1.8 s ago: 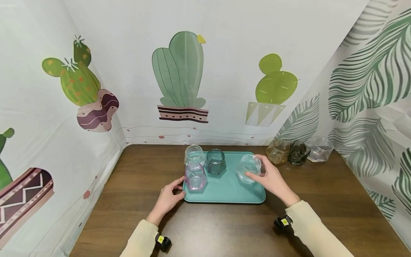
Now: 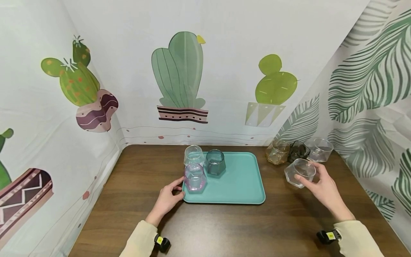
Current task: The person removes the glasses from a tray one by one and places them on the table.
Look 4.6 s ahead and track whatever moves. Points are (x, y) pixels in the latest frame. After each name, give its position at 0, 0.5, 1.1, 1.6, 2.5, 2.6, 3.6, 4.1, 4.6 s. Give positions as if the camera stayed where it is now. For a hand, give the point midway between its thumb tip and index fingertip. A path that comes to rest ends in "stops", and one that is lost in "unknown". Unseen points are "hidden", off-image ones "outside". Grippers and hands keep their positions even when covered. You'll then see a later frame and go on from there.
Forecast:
wide clear faceted glass: (300, 173) (316, 176) (329, 172) (332, 170) stops
right hand: (306, 171) (322, 172) (337, 170) (341, 167) (342, 166) (343, 166) (346, 175) (338, 176) (318, 174)

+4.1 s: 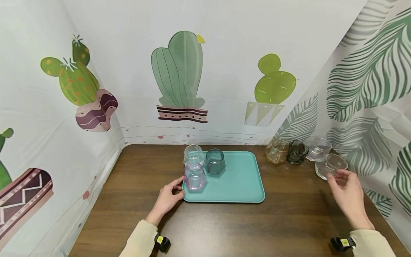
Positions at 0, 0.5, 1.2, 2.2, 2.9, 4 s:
right hand: (337, 174) (317, 172) (282, 170) (243, 168) (224, 161) (219, 160)

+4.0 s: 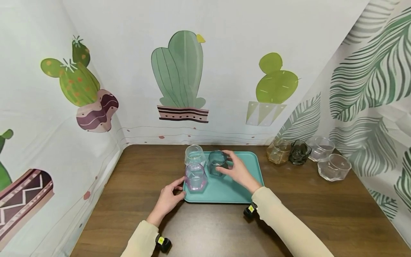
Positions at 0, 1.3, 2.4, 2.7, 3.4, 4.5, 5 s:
dark teal-gray glass: (218, 163) (240, 171) (277, 175) (289, 174) (307, 170) (309, 168) (310, 167)
right hand: (220, 160) (244, 168) (285, 173) (296, 173) (316, 170) (320, 166) (320, 167)

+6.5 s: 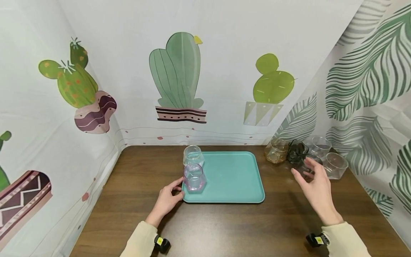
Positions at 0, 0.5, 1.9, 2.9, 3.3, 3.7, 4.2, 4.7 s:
pink-purple glass: (195, 178) (195, 178) (195, 178) (195, 178) (199, 181) (208, 182) (224, 183) (246, 180)
right hand: (302, 165) (277, 166) (211, 172) (195, 174) (199, 177) (208, 179) (225, 179) (248, 175)

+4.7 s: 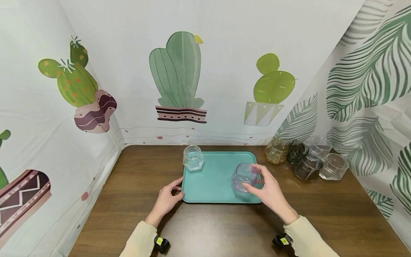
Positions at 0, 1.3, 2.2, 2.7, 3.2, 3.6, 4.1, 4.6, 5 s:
pink-purple glass: (246, 180) (285, 170) stops
right hand: (248, 176) (290, 168) (291, 167) (293, 167) (287, 164) (265, 163) (231, 161) (209, 158) (198, 155)

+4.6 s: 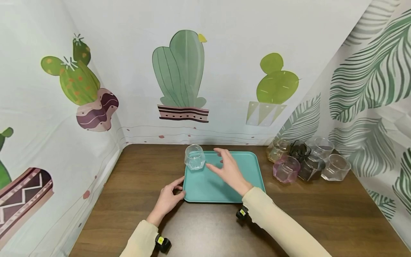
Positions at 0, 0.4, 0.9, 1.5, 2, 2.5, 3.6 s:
small clear faceted glass: (195, 157) (195, 157) (195, 157) (199, 160) (217, 167) (241, 175) (293, 188)
right hand: (211, 157) (200, 155) (196, 153) (200, 156) (217, 163) (243, 171) (299, 186)

